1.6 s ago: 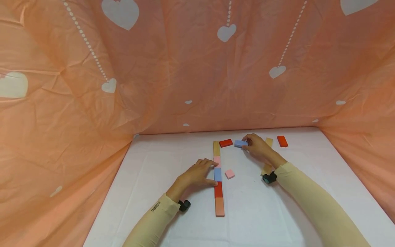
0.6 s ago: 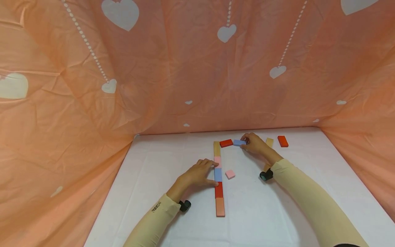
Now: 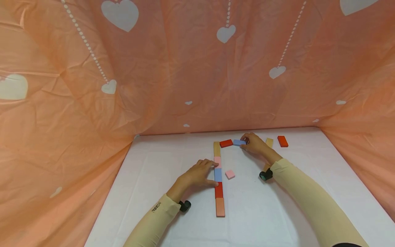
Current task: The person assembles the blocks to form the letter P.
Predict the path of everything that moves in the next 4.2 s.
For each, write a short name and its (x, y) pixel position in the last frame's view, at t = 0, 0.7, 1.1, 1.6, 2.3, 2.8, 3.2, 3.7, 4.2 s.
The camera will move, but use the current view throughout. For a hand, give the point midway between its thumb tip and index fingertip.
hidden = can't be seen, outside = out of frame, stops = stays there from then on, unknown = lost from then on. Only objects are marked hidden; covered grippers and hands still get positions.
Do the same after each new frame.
natural wood rectangular block: (266, 167) (266, 167) (266, 167) (266, 167) (266, 167) (267, 170) (266, 168) (261, 160) (255, 156)
right hand: (239, 144) (239, 143) (245, 144) (254, 153) (263, 169) (264, 173) (263, 170) (257, 161) (253, 156)

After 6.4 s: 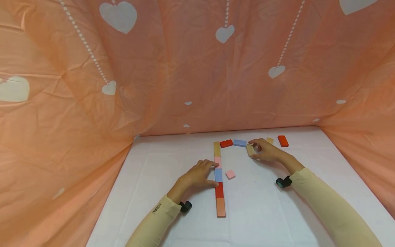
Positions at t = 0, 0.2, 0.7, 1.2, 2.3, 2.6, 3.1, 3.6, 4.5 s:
small pink square block: (230, 174) (230, 174) (230, 174) (230, 174) (229, 172) (227, 168) (225, 165) stops
right hand: (248, 151) (247, 152) (242, 161) (233, 171) (229, 173) (226, 170) (224, 168) (224, 167) (234, 162)

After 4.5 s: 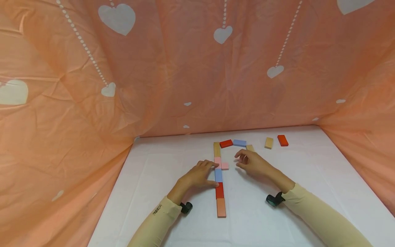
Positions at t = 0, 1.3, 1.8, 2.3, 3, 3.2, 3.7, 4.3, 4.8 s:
natural wood rectangular block: (269, 143) (269, 143) (268, 142) (267, 142) (262, 142) (255, 146) (247, 153) (238, 163) (236, 166)
right hand: (234, 162) (268, 144) (267, 144) (267, 144) (262, 145) (257, 148) (249, 156) (240, 165) (238, 167)

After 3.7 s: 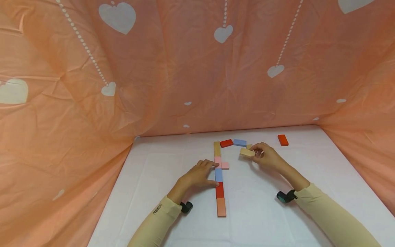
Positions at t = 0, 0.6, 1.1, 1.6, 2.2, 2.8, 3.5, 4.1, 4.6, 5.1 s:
natural wood rectangular block: (248, 153) (238, 162) (236, 165) stops
right hand: (249, 155) (240, 164) (238, 167) (237, 166) (236, 166) (237, 165) (248, 157) (269, 144) (280, 140) (282, 141)

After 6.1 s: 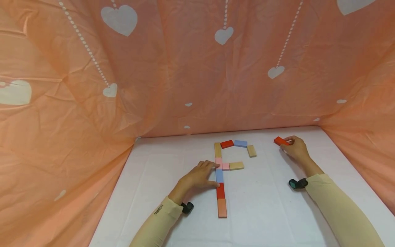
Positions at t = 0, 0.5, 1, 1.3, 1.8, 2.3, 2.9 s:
red rectangular block: (281, 142) (273, 144) (263, 149) (258, 153) (254, 159) (251, 161) (250, 161)
right hand: (281, 143) (272, 145) (262, 151) (258, 154) (254, 159) (251, 162) (249, 163)

